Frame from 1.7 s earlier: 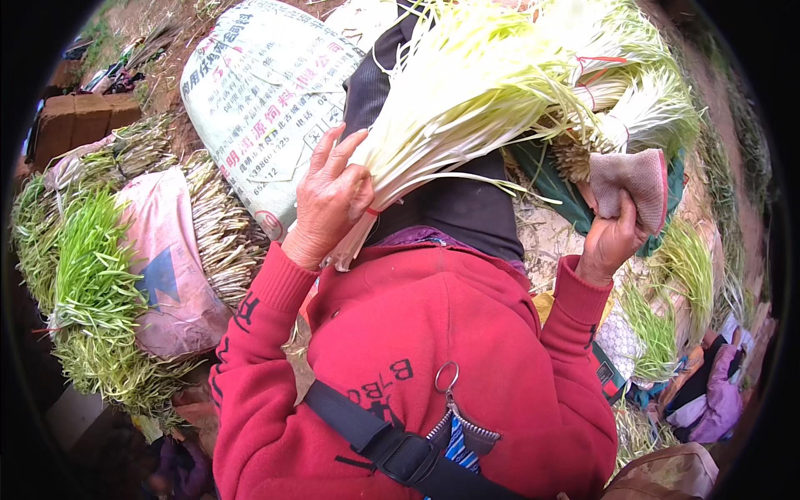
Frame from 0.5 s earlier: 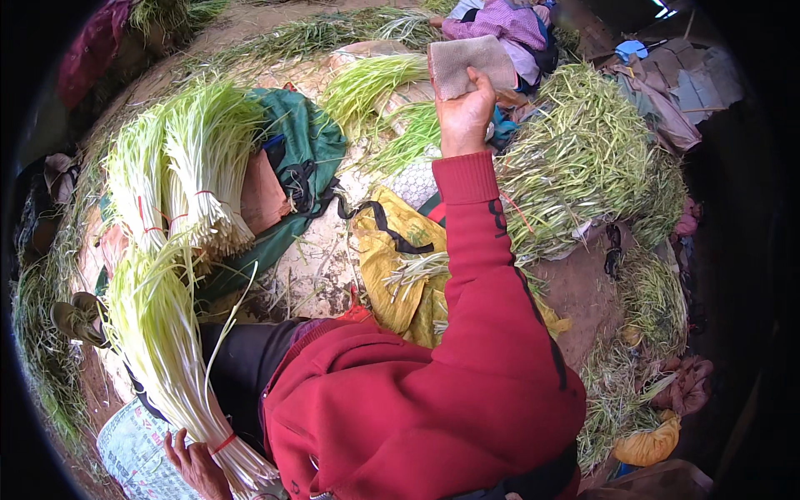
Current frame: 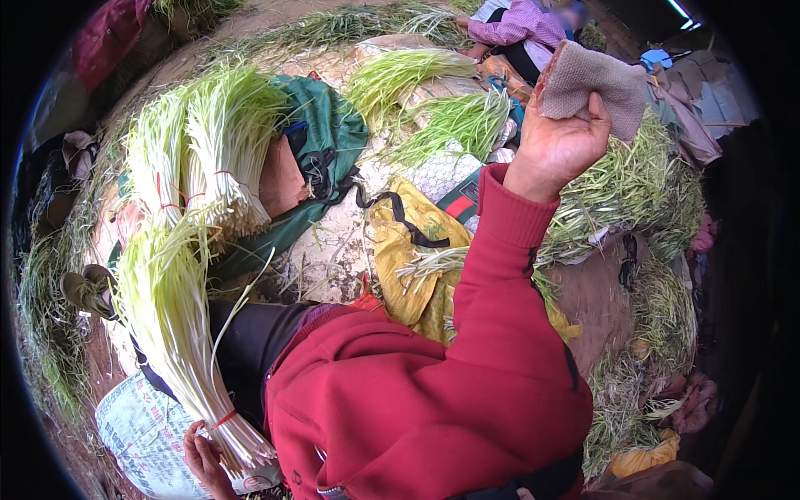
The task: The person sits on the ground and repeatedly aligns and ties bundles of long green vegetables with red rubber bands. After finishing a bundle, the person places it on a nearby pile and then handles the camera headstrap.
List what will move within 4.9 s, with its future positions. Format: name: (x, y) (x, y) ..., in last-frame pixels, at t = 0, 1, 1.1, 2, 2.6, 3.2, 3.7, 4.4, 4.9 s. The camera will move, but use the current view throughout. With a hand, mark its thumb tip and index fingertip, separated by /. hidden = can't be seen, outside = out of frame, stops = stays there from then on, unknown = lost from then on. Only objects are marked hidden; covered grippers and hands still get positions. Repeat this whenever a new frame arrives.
bundle of pale yellow-green chives with red band: (179, 335) (163, 383) (163, 383) (160, 352) (152, 362) (164, 343) (156, 353) stops
small pink wiping cloth: (594, 85) (189, 285) (194, 344) (275, 113) (184, 260) (220, 407) (162, 218) (198, 342) (202, 343)
left hand: (194, 434)/(200, 425) outside outside (208, 413)/(195, 399) (176, 397)/(162, 394) (159, 367)/(147, 355) (158, 367)/(138, 352) (175, 373)/(160, 358) (178, 373)/(169, 367)
right hand: (600, 107)/(614, 70) (182, 298)/(164, 299) (193, 365)/(171, 365) (270, 136)/(267, 108) (172, 255)/(169, 254) (211, 403)/(201, 406) (161, 208)/(159, 210) (180, 334)/(160, 341) (181, 336)/(165, 341)

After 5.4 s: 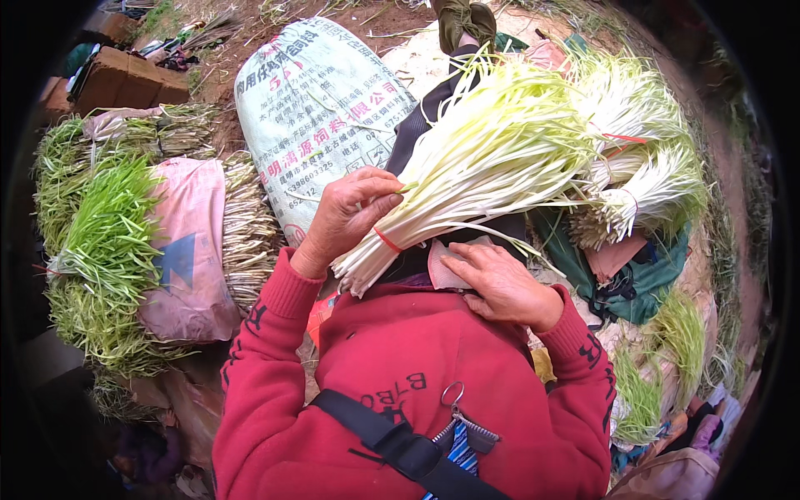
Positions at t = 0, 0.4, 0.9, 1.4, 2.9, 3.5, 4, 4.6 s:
bundle of pale yellow-green chives with red band: (475, 162) (451, 174) (476, 158) (470, 174) (474, 173) (478, 168) (479, 167) (485, 171)
left hand: (395, 201)/(401, 189) (393, 222)/(394, 184) (394, 223)/(399, 182) (408, 209)/(398, 159) (422, 187)/(411, 152) (446, 233)/(462, 168) (448, 221)/(443, 141) (444, 119)/(453, 136)
right hand: (465, 284)/(448, 255) (401, 216)/(398, 209) (435, 160)/(437, 191) (569, 334)/(571, 314) (441, 241)/(450, 243) (462, 228)/(464, 233) (601, 252)/(606, 255) (449, 272)/(455, 244)

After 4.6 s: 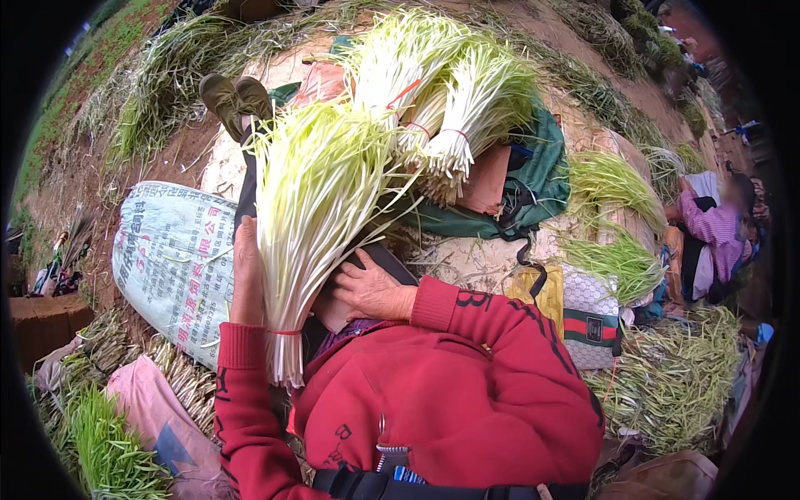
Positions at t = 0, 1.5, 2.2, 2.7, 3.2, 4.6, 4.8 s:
bundle of pale yellow-green chives with red band: (310, 225) (281, 231) (274, 227) (269, 236) (261, 212) (267, 225) (262, 211)
small pink wiping cloth: (338, 304) (337, 299) (327, 115) (248, 213) (248, 231) (329, 104) (212, 235)
left hand: (247, 217)/(271, 218) (263, 257)/(229, 238) (250, 254)/(236, 238) (242, 256)/(235, 239) (257, 249)/(208, 218) (246, 237)/(237, 216) (246, 239)/(238, 215)
right hand: (355, 318)/(340, 294) (366, 309)/(355, 290) (352, 109)/(352, 108) (287, 199)/(279, 199) (317, 234)/(291, 231) (359, 95)/(354, 97) (264, 230)/(256, 229)

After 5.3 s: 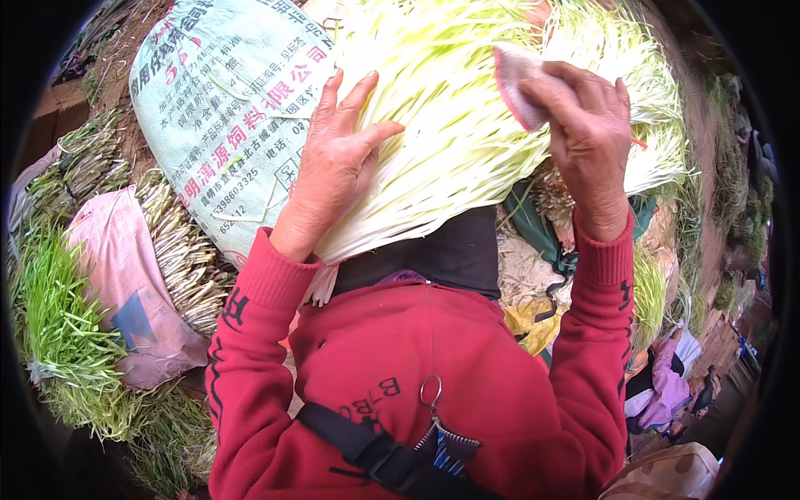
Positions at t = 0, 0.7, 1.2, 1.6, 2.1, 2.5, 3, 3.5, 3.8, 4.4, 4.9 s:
bundle of pale yellow-green chives with red band: (425, 144) (427, 124) (442, 147) (433, 147) (436, 132) (413, 147) (412, 147) (406, 136) (426, 128) (391, 124) (495, 212)
small pink wiping cloth: (522, 85) (408, 162) (569, 115) (501, 161) (562, 76) (431, 119) (424, 133) (443, 136) (529, 78) (447, 226) (380, 370)
left hand: (374, 142)/(397, 120) (379, 141)/(397, 128) (419, 146)/(417, 125) (383, 124)/(387, 109) (378, 120)/(392, 99) (393, 81)/(419, 68) (402, 122)/(421, 98) (363, 107)/(380, 84) (366, 109)/(385, 83) (303, 82)/(329, 93) (469, 214)/(463, 132)
right hand: (551, 108)/(536, 94) (444, 152)/(444, 145) (589, 138)/(574, 119) (521, 177)/(506, 159) (572, 82)/(566, 74) (479, 119)/(470, 111) (464, 146)/(444, 124) (484, 159)/(467, 130) (533, 87)/(525, 81) (484, 233)/(460, 213) (409, 359)/(385, 366)

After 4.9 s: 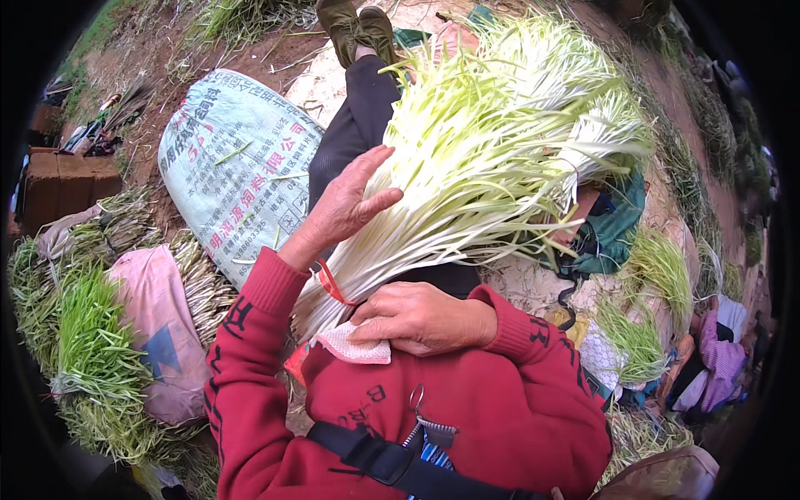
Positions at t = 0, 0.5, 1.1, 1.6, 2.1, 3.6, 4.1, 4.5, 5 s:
bundle of pale yellow-green chives with red band: (431, 200) (426, 197) (396, 200) (398, 184) (402, 192) (383, 192) (379, 191) (376, 193) (383, 181)
small pink wiping cloth: (355, 344) (390, 257) (388, 255) (522, 108) (335, 188) (244, 172) (289, 163) stops
left hand: (404, 203)/(391, 151) (408, 220)/(385, 142) (362, 194)/(348, 145) (341, 184)/(330, 155) (390, 204)/(384, 159) (329, 192)/(324, 169) (330, 197)/(330, 168) stops
right hand: (384, 337)/(356, 335) (413, 263)/(393, 250) (409, 259)/(395, 244) (534, 109)/(529, 105) (370, 198)/(342, 181) (263, 171)/(264, 166) (434, 185)/(428, 170) (414, 190)/(402, 178) (409, 192)/(383, 165)

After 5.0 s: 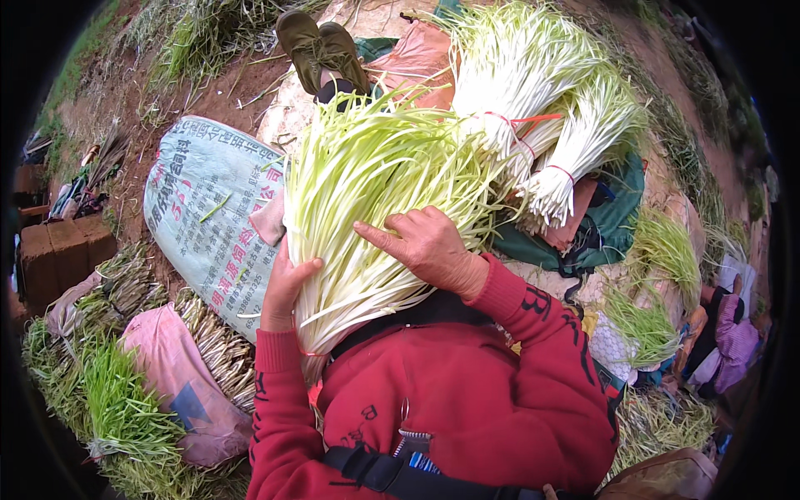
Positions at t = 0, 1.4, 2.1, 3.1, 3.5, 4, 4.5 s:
bundle of pale yellow-green chives with red band: (369, 225) (412, 229) (384, 240) (301, 263) (200, 402) (600, 243) (733, 334)
left hand: (321, 260)/(308, 222) (379, 292)/(362, 240) (349, 340)/(303, 274) (261, 308)/(291, 269) (205, 381)/(235, 316) unknown
right hand: (395, 242)/(363, 220) (573, 157)/(565, 148) (455, 317)/(445, 317) (382, 379)/(329, 376) (246, 477)/(148, 432) unknown

